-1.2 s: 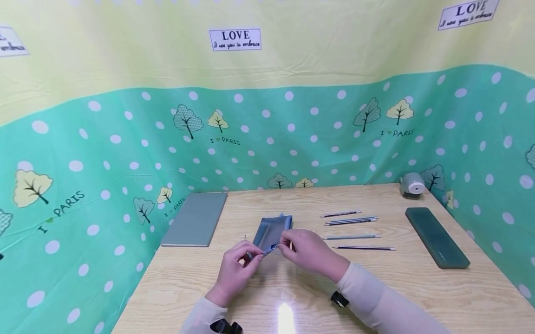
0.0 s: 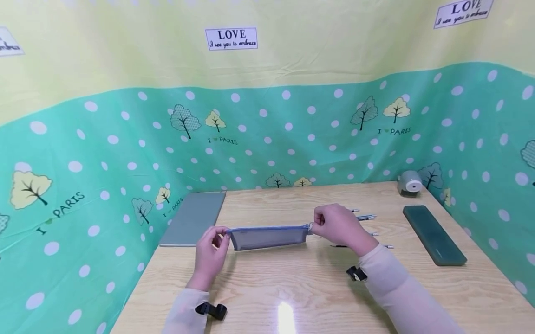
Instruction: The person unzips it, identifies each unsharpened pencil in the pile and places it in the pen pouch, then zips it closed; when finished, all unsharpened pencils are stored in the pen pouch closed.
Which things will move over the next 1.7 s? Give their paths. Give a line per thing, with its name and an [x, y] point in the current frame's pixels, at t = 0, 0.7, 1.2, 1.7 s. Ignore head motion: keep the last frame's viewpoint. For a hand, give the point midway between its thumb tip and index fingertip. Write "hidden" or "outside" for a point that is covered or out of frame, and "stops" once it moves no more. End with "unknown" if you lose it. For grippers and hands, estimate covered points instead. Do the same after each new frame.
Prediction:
left hand: [226, 235] [229, 241] [226, 254] unknown
right hand: [316, 229] [307, 232] [309, 258] unknown

